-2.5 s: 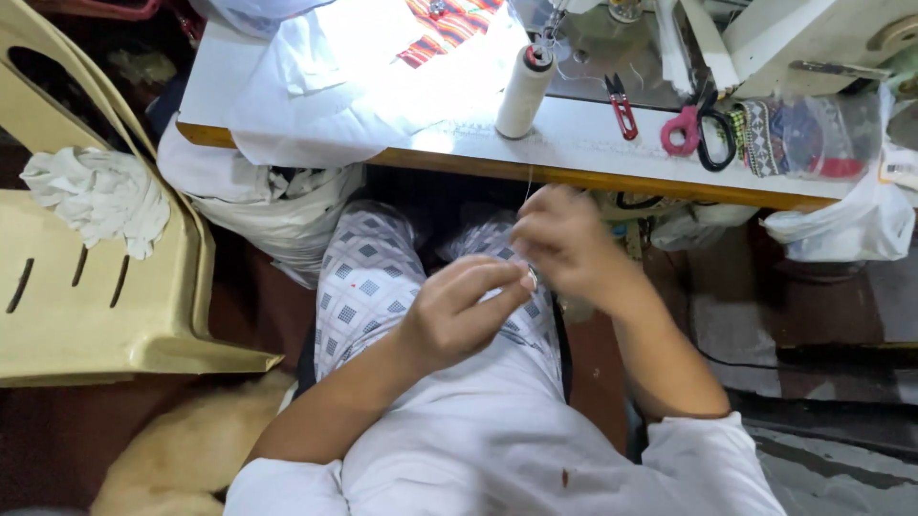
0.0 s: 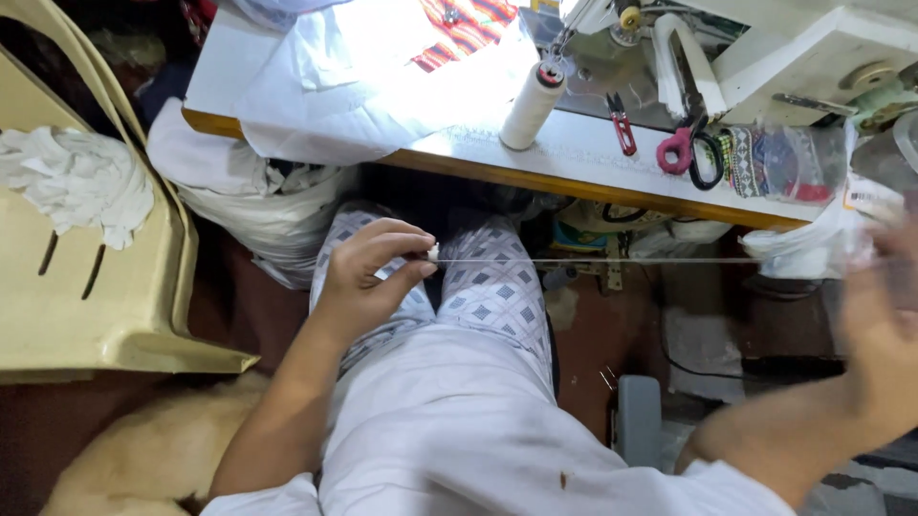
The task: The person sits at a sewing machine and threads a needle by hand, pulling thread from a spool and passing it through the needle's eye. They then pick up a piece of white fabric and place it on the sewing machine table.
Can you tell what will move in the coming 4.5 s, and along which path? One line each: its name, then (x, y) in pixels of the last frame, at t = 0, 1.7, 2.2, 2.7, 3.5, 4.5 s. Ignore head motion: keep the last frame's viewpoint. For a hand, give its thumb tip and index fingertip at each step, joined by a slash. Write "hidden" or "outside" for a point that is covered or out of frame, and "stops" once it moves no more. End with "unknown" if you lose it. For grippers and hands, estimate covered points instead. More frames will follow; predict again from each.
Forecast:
small metal bobbin with white thread: (432, 252) (453, 280) (449, 277) (441, 270) (438, 265) (426, 254)
strand of white thread: (617, 261) hidden (566, 203) (606, 231) (450, 261) (440, 249)
left hand: (436, 263)/(432, 248) (453, 292)/(455, 276) (449, 288)/(452, 275) (439, 278)/(445, 267) (435, 271)/(442, 256) (426, 266)/(426, 250)
right hand: (860, 247)/(868, 231) outside unknown

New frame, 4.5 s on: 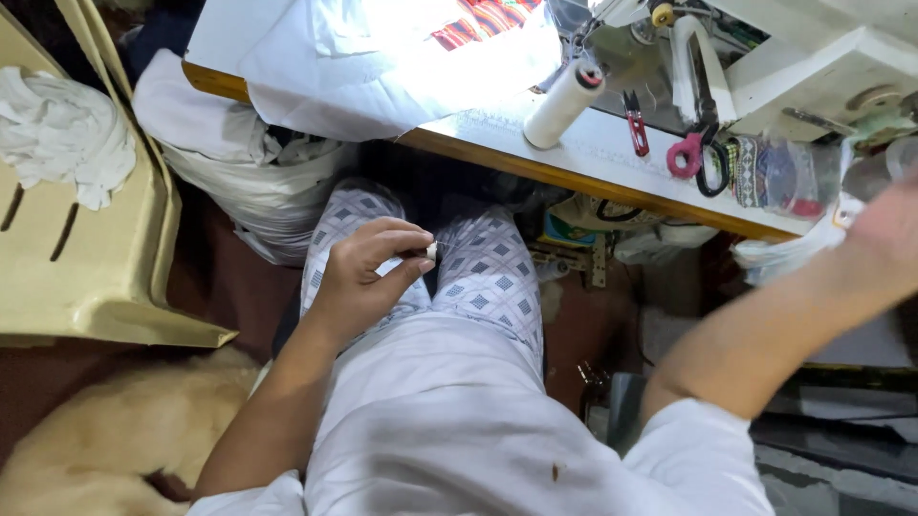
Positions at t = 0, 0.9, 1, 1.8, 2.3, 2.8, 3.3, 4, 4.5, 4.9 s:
small metal bobbin with white thread: (432, 251) (503, 248) (503, 241) (475, 155) (561, 276) (478, 247) (453, 241) (494, 204) (516, 193) (498, 197)
strand of white thread: (443, 245) hidden hidden (475, 191) (600, 267) (507, 279) hidden hidden hidden hidden
left hand: (431, 263)/(432, 247) (502, 255)/(505, 241) (502, 249)/(505, 235) (474, 170)/(468, 146) (564, 293)/(541, 251) (482, 261)/(472, 230) (457, 251)/(454, 235) (496, 217)/(496, 199) (515, 205)/(515, 188) (500, 208)/(500, 191)

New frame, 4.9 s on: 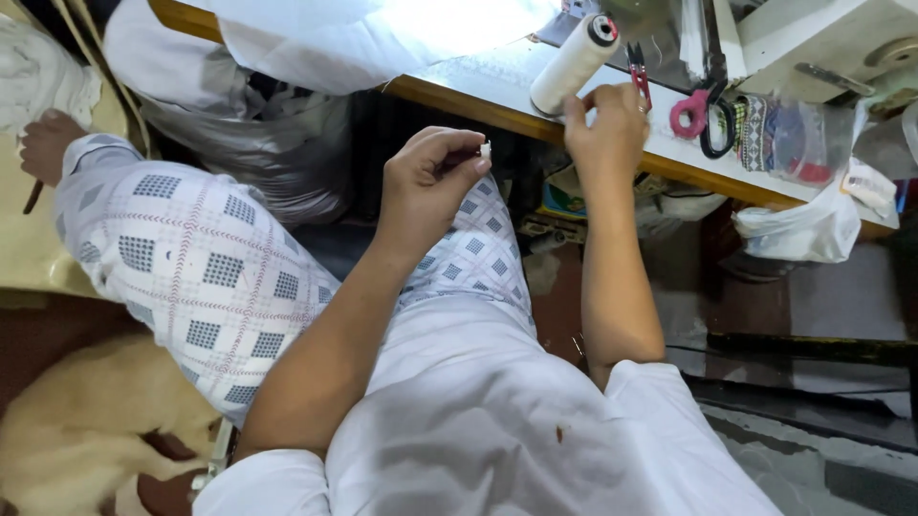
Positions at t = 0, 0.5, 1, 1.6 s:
small metal bobbin with white thread: (485, 149) (507, 177) (516, 201) (508, 195)
left hand: (487, 161)/(487, 142) (505, 184)/(502, 163) (516, 206)/(523, 189) (510, 203)/(515, 189)
right hand: (574, 99)/(591, 109) (513, 175)/(495, 134) (516, 168)/(502, 172) (519, 225)/(517, 231)

